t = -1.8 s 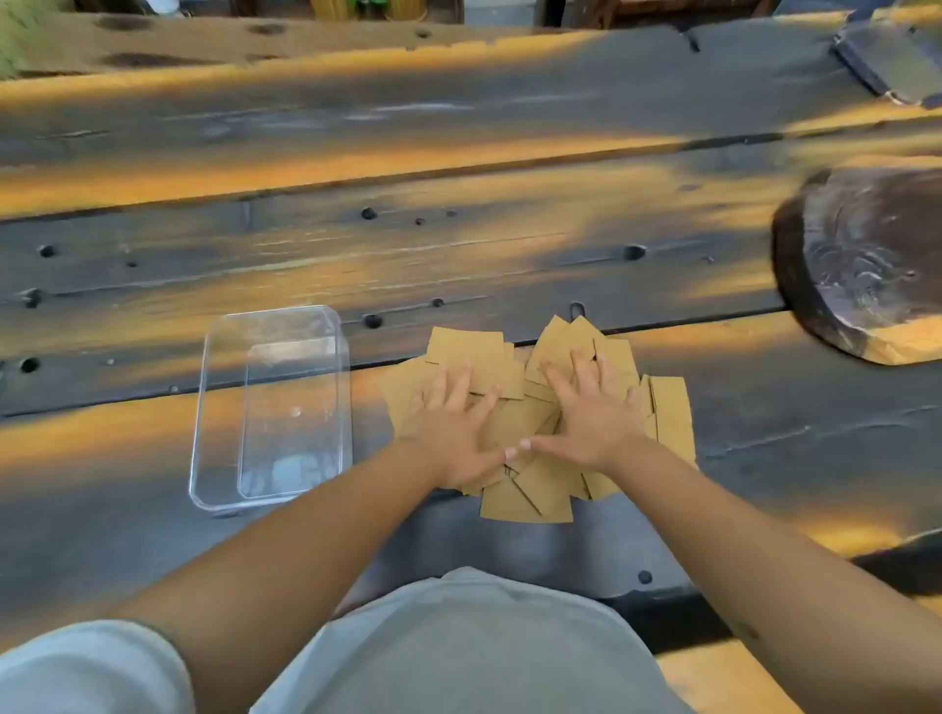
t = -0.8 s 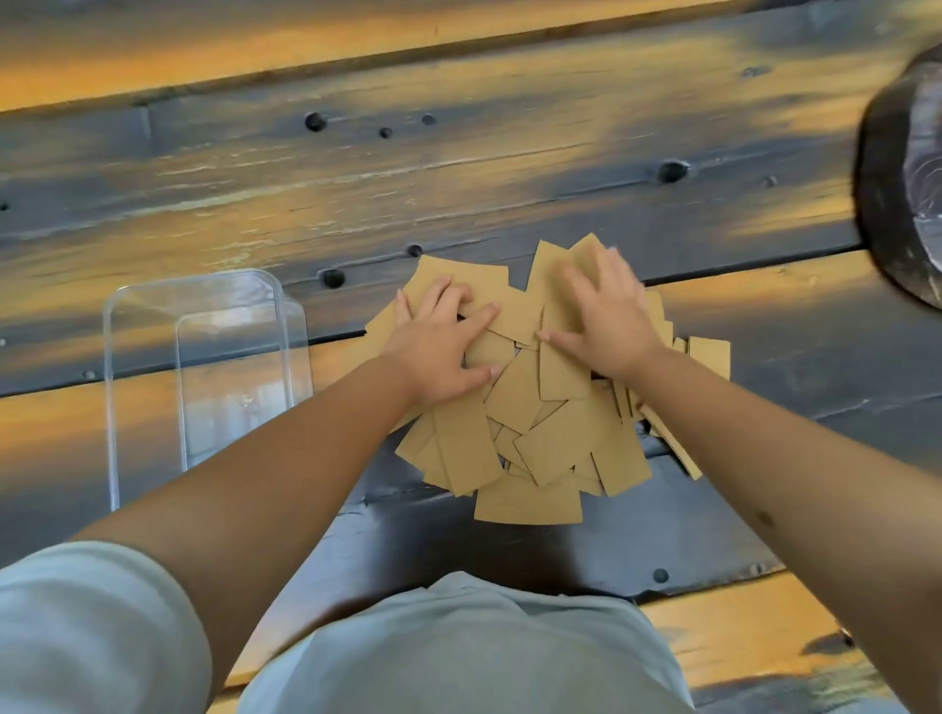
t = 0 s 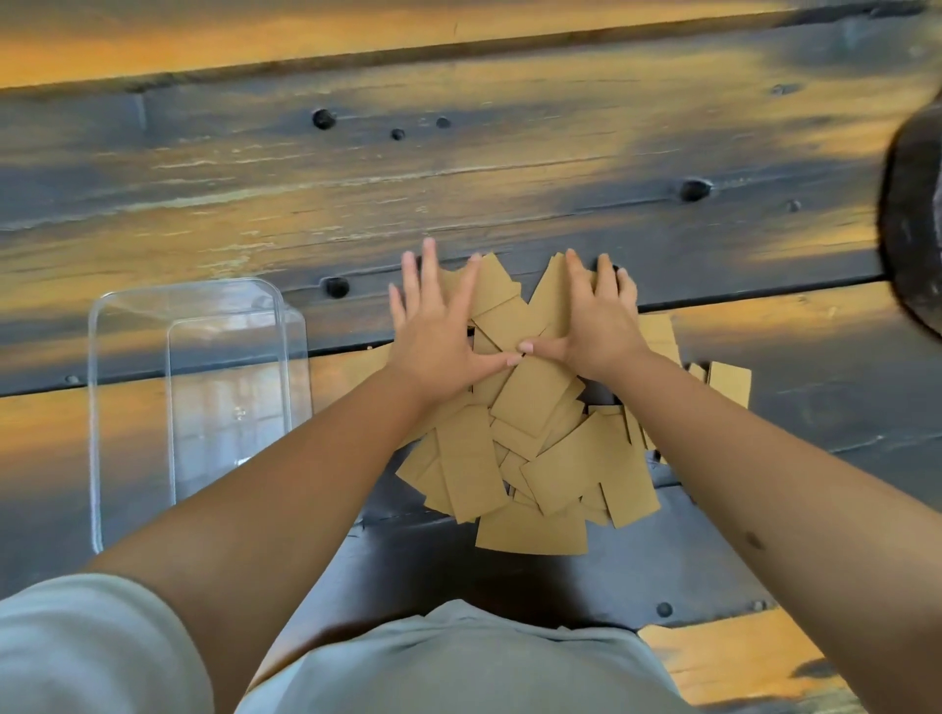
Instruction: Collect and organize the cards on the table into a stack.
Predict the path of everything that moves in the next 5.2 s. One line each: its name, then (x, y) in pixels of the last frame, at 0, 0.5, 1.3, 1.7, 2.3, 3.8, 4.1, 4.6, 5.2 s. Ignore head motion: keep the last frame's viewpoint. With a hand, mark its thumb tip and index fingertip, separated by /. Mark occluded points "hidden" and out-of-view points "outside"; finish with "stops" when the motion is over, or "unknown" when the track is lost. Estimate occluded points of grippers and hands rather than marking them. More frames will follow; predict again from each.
stack of tan cards: (518, 321) (502, 309) (485, 304) (472, 225) (464, 237) (467, 254) (487, 269) stops
left hand: (521, 354)/(475, 258) (528, 384)/(496, 277) (488, 326)/(461, 263) (454, 228)/(386, 119) (462, 273)/(434, 223) (460, 283)/(467, 278) (482, 287)/(474, 266) (478, 284)/(463, 235) (472, 291)/(493, 217)
right hand: (518, 342)/(574, 249) (488, 326)/(528, 259) (477, 321)/(484, 259) (478, 238)/(477, 151) (475, 246)/(460, 198) (441, 223)/(470, 251) (529, 221)/(519, 243) (502, 263)/(522, 249) (506, 282)/(525, 261)

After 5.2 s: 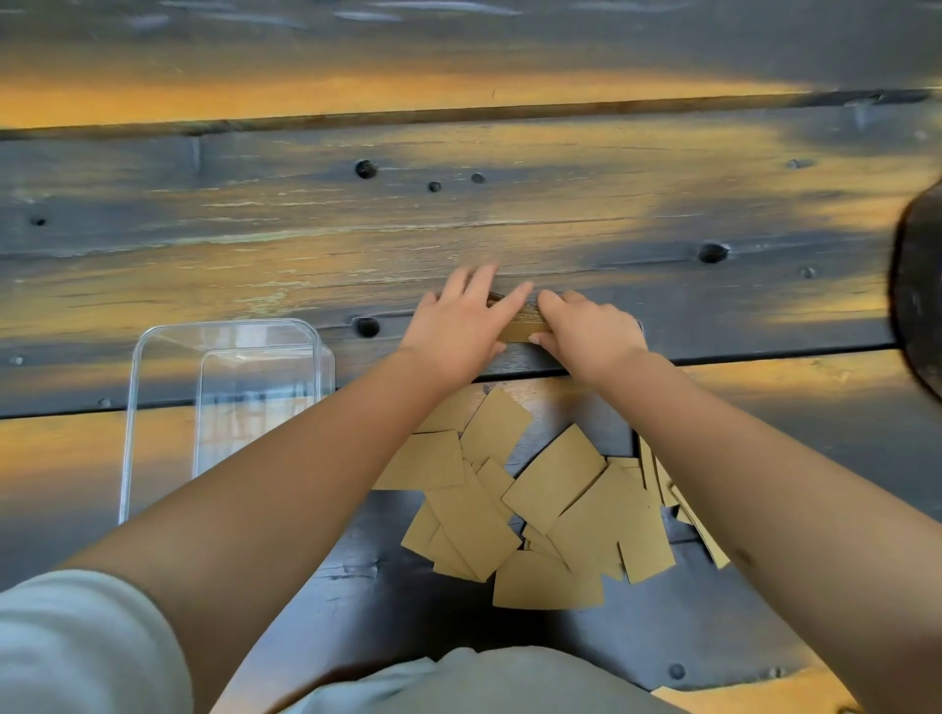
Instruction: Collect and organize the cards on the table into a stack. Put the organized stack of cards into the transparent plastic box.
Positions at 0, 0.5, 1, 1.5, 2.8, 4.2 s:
stack of tan cards: (521, 319) (522, 320) (523, 326) (522, 325) (224, 511) (245, 537)
left hand: (499, 340)/(525, 272) (503, 320)/(486, 300) (477, 326)/(500, 304) (498, 335)/(494, 313) (197, 529)/(195, 496) (234, 593)/(226, 500)
right hand: (532, 332)/(551, 313) (532, 335)/(548, 323) (530, 341)/(529, 315) (526, 343)/(539, 325) (236, 518)/(250, 491) (271, 535)/(254, 500)

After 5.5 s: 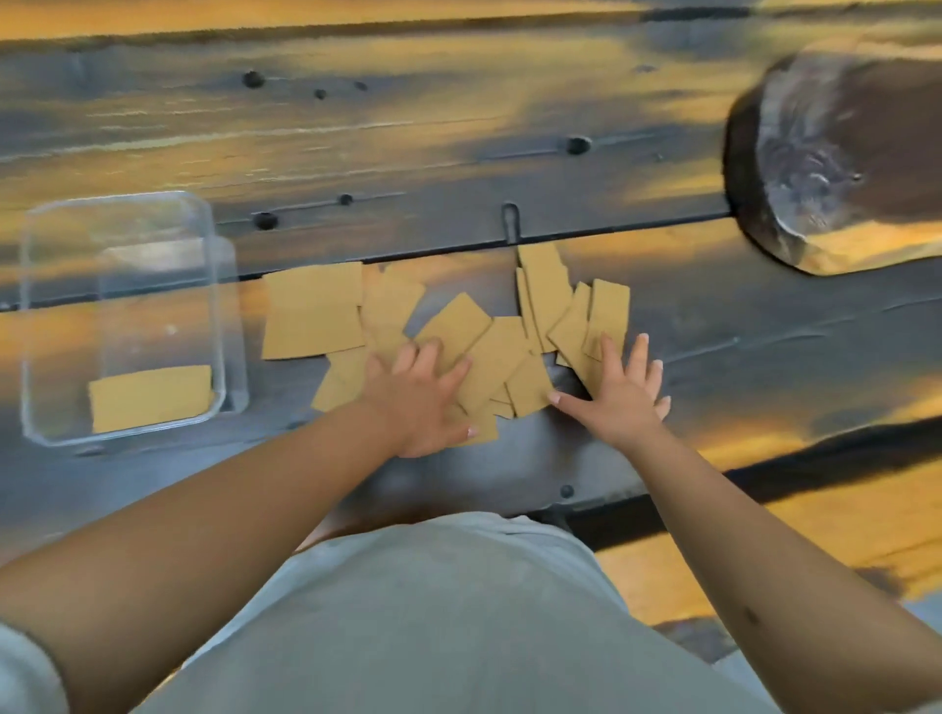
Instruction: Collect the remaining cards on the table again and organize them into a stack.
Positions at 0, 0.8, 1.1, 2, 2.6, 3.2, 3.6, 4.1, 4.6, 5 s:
stack of tan cards: (530, 342) (550, 314) (571, 329) (569, 320) (569, 329) (589, 315) (585, 311) (585, 320) (613, 267) (605, 251)
left hand: (478, 424)/(469, 351) (559, 341)/(551, 277) (577, 369)/(581, 314) (565, 384)/(563, 290) (567, 367)/(565, 281) (583, 349)/(572, 269) (576, 345)/(567, 261) (578, 353)/(565, 268) (567, 347)/(541, 263) (623, 254)/(610, 145)
right hand: (548, 396)/(599, 338) (594, 415)/(580, 391) (616, 377)/(622, 349) (583, 347)/(577, 273) (571, 335)/(572, 272) (587, 335)/(598, 291) (580, 329)/(596, 286) (578, 341)/(579, 311) (605, 292)/(614, 257) (606, 275)/(603, 240)

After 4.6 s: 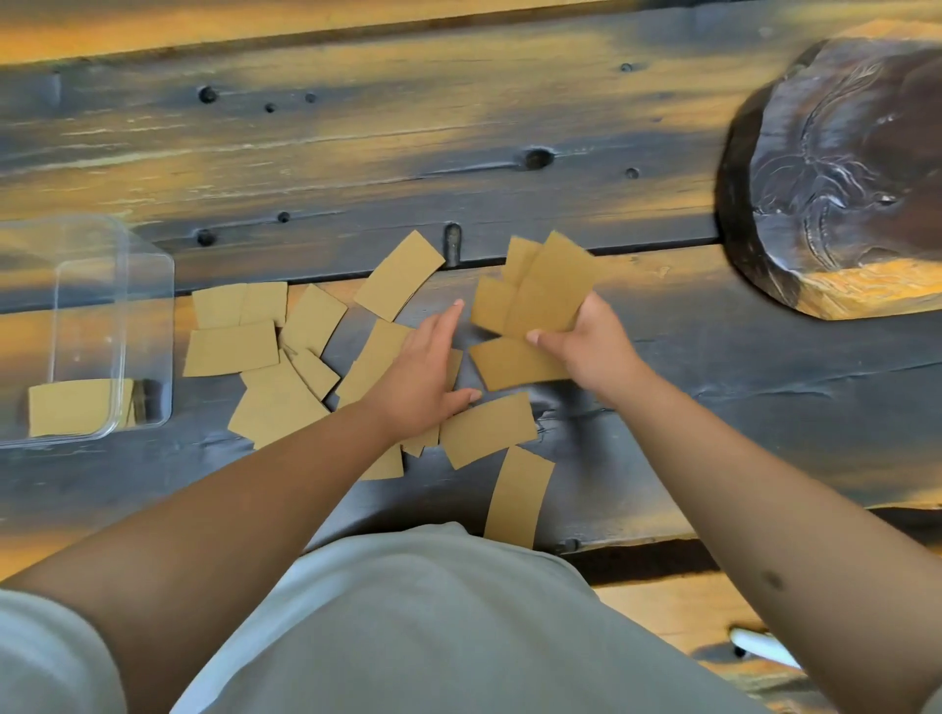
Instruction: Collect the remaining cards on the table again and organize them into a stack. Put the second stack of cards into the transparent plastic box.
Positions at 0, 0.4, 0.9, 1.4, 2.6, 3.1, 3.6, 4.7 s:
stack of tan cards: (536, 306) (532, 287) (519, 315) (527, 317) (520, 325) (535, 336) (537, 343) outside
left hand: (482, 389)/(456, 297) (525, 298)/(500, 178) (507, 338)/(493, 265) (552, 331)/(532, 225) (496, 317)/(493, 301) (519, 341)/(519, 324) (517, 356)/(522, 337) outside
right hand: (526, 333)/(539, 295) (531, 313)/(531, 274) (544, 350)/(535, 318) (534, 344)/(541, 336) (552, 336)/(538, 315) (541, 348)/(551, 330) (539, 354)/(549, 334) (1, 322)/(7, 309)

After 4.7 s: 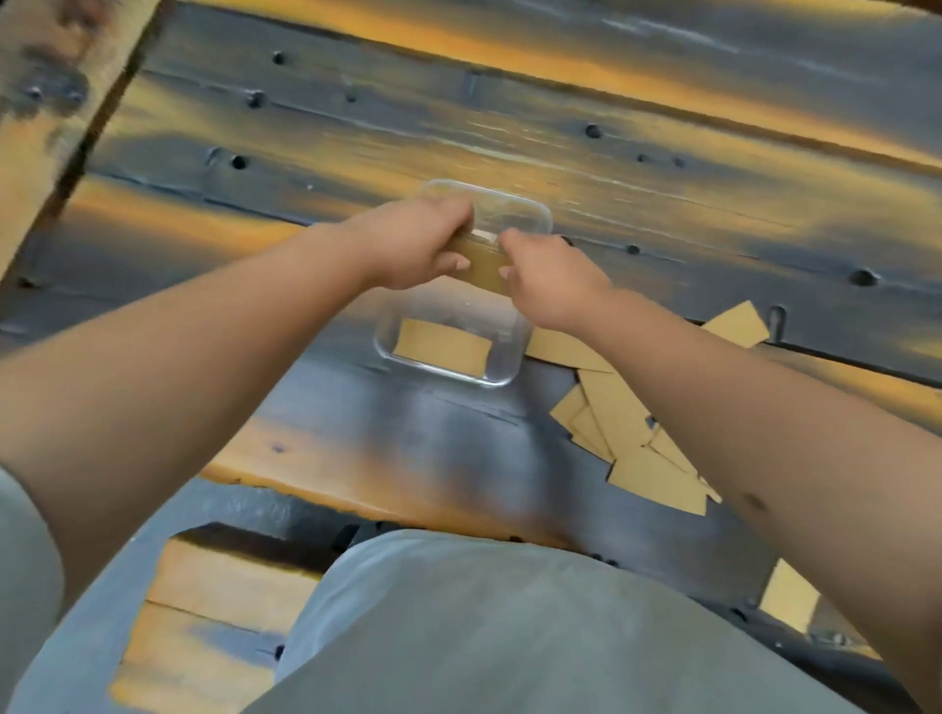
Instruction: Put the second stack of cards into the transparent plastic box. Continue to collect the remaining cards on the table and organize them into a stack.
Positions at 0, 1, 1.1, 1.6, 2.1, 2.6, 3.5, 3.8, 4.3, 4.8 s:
stack of tan cards: (483, 262) (455, 304) (456, 305) (459, 304) (468, 310) stops
stack of tan cards: hidden hidden hidden hidden hidden (735, 446) (745, 443) (769, 451) (787, 455) (778, 449)
left hand: (464, 261)/(459, 231) (405, 289)/(423, 291) (407, 290)/(420, 292) (411, 306)/(424, 299) (457, 279)/(481, 237) (657, 402)/(662, 340) (720, 522)/(751, 459) (744, 532)/(778, 477) (762, 530)/(792, 483) (779, 504)/(775, 467)
right hand: (507, 270)/(507, 261) (488, 311)/(485, 294) (492, 310)/(491, 299) (493, 311)/(486, 301) (509, 294)/(505, 240) (771, 478)/(842, 457) (790, 459)/(826, 452) (816, 456)/(873, 439) (842, 448)/(849, 435) (795, 474)/(810, 427)

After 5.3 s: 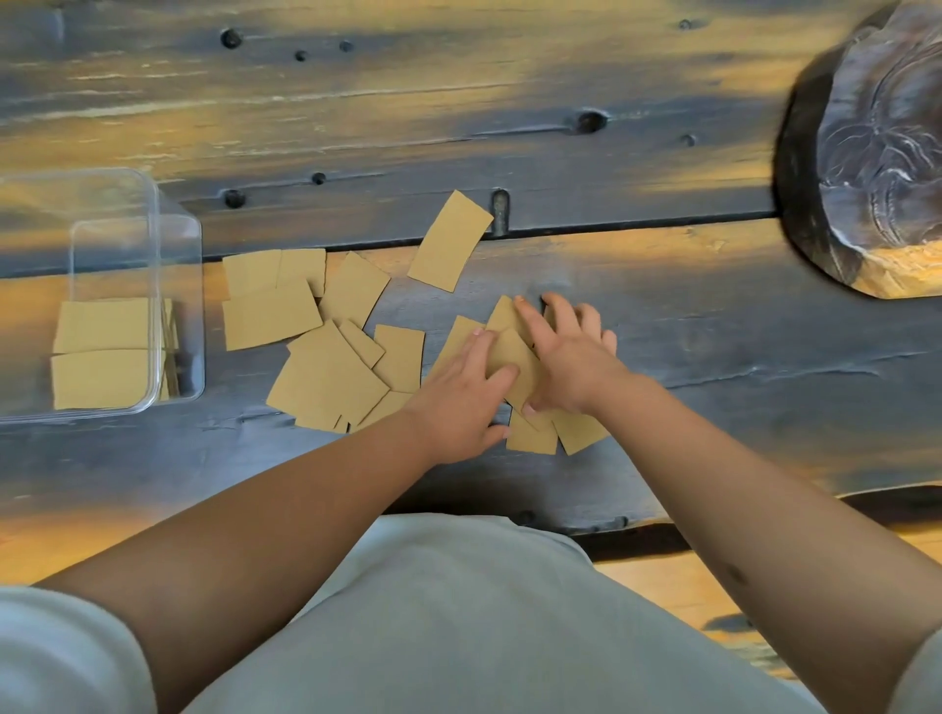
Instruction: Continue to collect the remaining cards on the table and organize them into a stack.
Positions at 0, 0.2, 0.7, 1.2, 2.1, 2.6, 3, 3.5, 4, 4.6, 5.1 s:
stack of tan cards: (518, 364) (521, 366) (526, 370) (530, 374) (555, 227) (595, 269) (593, 298) (597, 312) (592, 319) (565, 319) (580, 327)
left hand: (509, 429)/(504, 378) (536, 466)/(525, 362) (510, 439)/(520, 369) (509, 430)/(511, 354) (535, 230)/(524, 147) (562, 312)/(575, 204) (551, 313)/(558, 260) (544, 301)/(579, 277) (533, 311)/(577, 282) (547, 332)/(566, 293) (569, 318)/(566, 292)
right hand: (521, 411)/(520, 298) (518, 398)/(537, 302) (520, 394)/(537, 322) (528, 387)/(545, 340) (553, 234)/(568, 198) (598, 280)/(620, 246) (589, 312)/(601, 292) (596, 307)/(613, 290) (599, 323)/(612, 284) (598, 334)/(590, 315) (592, 342)/(600, 322)

